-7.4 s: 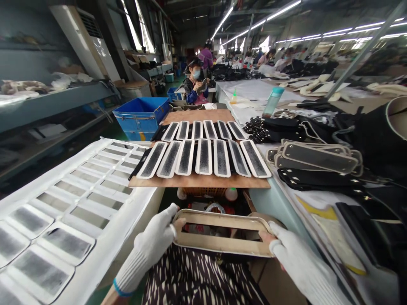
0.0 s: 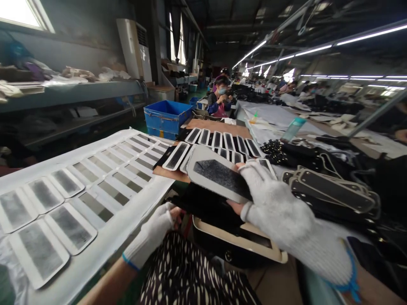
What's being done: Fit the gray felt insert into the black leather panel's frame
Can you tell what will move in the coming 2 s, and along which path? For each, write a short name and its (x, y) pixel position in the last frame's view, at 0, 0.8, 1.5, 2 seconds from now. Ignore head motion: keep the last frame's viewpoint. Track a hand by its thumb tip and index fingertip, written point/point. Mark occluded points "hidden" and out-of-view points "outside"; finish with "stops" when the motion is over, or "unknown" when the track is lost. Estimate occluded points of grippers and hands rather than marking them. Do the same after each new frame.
black leather panel with beige frame: (229, 237) (223, 238) (219, 238) (219, 238)
gray felt insert with white border: (221, 176) (235, 207) (222, 222) (222, 223)
right hand: (234, 192)/(234, 170) (257, 220)/(250, 196) (238, 239)/(229, 224) (241, 243)/(230, 231)

